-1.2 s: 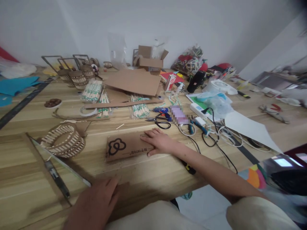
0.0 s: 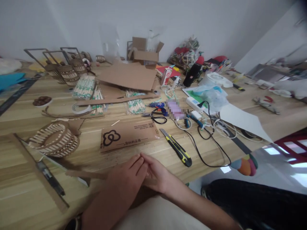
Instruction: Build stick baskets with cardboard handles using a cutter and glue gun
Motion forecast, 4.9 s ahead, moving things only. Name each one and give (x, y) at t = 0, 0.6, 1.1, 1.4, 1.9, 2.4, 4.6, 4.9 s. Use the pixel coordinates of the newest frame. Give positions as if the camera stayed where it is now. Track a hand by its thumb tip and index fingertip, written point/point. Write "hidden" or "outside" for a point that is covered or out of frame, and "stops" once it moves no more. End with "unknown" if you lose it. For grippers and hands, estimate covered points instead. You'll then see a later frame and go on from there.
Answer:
printed cardboard rectangle: (130, 135) (130, 135) (130, 135) (130, 135) (130, 135) (130, 135) (122, 133) (122, 132)
narrow cardboard strip: (103, 176) (97, 179) (103, 187) (104, 181) (105, 176) (131, 136) (112, 121) (112, 121)
left hand: (138, 170)/(145, 167) (131, 177)/(142, 171) (137, 184)/(144, 183) (138, 182)/(142, 183) (138, 172)/(140, 177) (86, 151)/(87, 143) (67, 145)/(37, 130) (65, 145)/(33, 129)
right hand: (136, 152)/(140, 160) (181, 197)/(191, 205) (191, 170)/(191, 171) (184, 180)/(184, 181) (151, 184)/(148, 180) (148, 158)/(146, 161) (140, 131)/(139, 133) (135, 122)/(137, 125)

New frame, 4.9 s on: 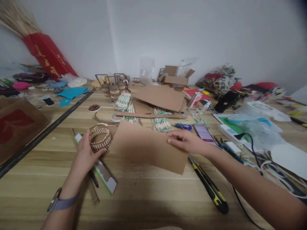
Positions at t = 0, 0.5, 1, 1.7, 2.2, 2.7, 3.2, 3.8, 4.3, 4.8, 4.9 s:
printed cardboard rectangle: (150, 147) (158, 104) (157, 112) stops
narrow cardboard strip: (148, 136) (148, 136) (148, 136) (148, 136) (150, 133) (149, 132) (146, 128) stops
round stick basket: (99, 137) (100, 137) (101, 138) (149, 163) (149, 163) (148, 163) (156, 147) (156, 144) (157, 144) (156, 142) (155, 142)
round stick basket: (104, 146) (105, 146) (105, 148) (149, 176) (149, 177) (149, 175) (156, 157) (156, 156) (156, 154) hidden hidden
left hand: (104, 146)/(90, 128) (105, 146)/(85, 129) (107, 148)/(87, 129) (143, 177)/(132, 152) (142, 181)/(135, 155) (143, 177)/(131, 153) (152, 159)/(147, 140) (150, 143)/(143, 135) (162, 152)/(153, 136) unknown
right hand: (166, 141)/(166, 144) (146, 121)/(144, 114) (108, 152)/(104, 141) (163, 167)/(154, 158) (158, 146)/(157, 149) (155, 140)/(152, 141) (160, 161)/(156, 150) (171, 138)/(162, 132) (171, 143)/(167, 131) (164, 149)/(161, 149) (163, 149)/(161, 151)

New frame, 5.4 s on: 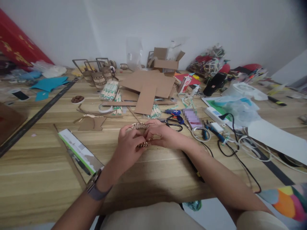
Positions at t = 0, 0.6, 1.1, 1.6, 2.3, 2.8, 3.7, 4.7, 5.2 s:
round stick basket: (141, 134) (123, 151) (114, 157) (118, 156) (143, 158) (143, 153) (141, 154) (151, 160) (151, 160)
black scissors: (172, 124) (172, 124) (172, 124) (172, 124) (172, 124) (166, 129) (173, 129) stops
blue glue gun: (174, 113) (174, 113) (174, 113) (174, 113) (174, 113) (174, 113) (191, 113) (214, 125) (227, 128)
left hand: (144, 144)/(146, 144) (132, 159)/(136, 164) (134, 165)/(134, 170) (124, 169)/(128, 172) (137, 168)/(140, 172) (139, 163)/(142, 165) (140, 165)/(142, 165) (199, 158)/(200, 157) (215, 148)/(209, 148)
right hand: (148, 143)/(148, 143) (144, 161)/(142, 162) (144, 168)/(140, 171) (143, 172)/(134, 166) (180, 130)/(177, 130) (172, 130)/(171, 128) (192, 122)/(193, 121) (217, 138)/(214, 133) (225, 142)/(223, 138)

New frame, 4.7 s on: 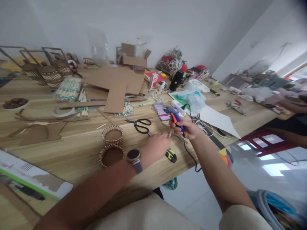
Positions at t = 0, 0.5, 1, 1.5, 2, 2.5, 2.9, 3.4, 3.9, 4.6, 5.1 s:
blue glue gun: (173, 114) (180, 115) (205, 116) (213, 105) (208, 104) (200, 107) (180, 113) (164, 120) (160, 123) (151, 127) (157, 134)
thin white tape roll: hidden hidden (174, 137) (173, 136) (156, 136) (138, 132) (136, 128) (141, 136) (144, 134) (137, 140) (88, 127)
left hand: (166, 145)/(167, 143) (177, 134)/(174, 135) (182, 131)/(175, 138) (174, 133)/(176, 131) (159, 126)/(161, 125) (146, 125)/(144, 120) (141, 121)/(142, 116) (143, 129)/(144, 130) (139, 134)/(141, 132) (139, 139)/(136, 136) (90, 128)/(91, 128)
right hand: (176, 124)/(174, 121) (180, 126)/(179, 124) (198, 129)/(194, 121) (202, 117)/(201, 112) (197, 120)/(193, 114) (192, 122)/(185, 117) (178, 123)/(179, 119) (156, 125)/(159, 127) (150, 132)/(155, 133) (143, 137)/(148, 140) (149, 139)/(150, 143)

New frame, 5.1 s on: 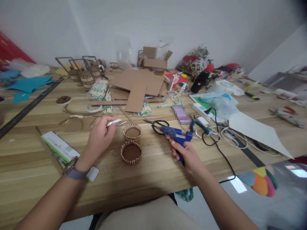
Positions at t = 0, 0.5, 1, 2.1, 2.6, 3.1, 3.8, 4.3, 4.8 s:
blue glue gun: (177, 137) (170, 150) (164, 158) (155, 157) stops
thin white tape roll: (113, 123) (100, 133) stops
left hand: (116, 124)/(116, 123) (134, 162)/(134, 156) (133, 161)/(136, 163) (134, 160)/(136, 164) (137, 161)/(137, 162) stops
right hand: (169, 140)/(169, 145) (163, 156)/(164, 160) (157, 165)/(161, 168) (150, 163)/(158, 169) (148, 162)/(157, 168) (146, 162)/(158, 168) (144, 163)/(157, 168) (146, 162)/(157, 169) (146, 163)/(155, 170)

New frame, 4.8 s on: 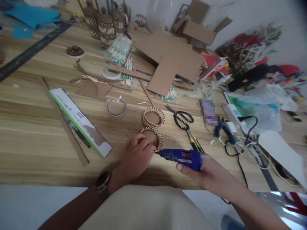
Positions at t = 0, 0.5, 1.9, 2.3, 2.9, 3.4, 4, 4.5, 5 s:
right hand: (175, 163)/(180, 171) (175, 162)/(177, 169) (176, 161)/(180, 168) (174, 160)/(176, 167) (174, 160)/(180, 167) (174, 160)/(178, 166) (174, 159)/(176, 165) stops

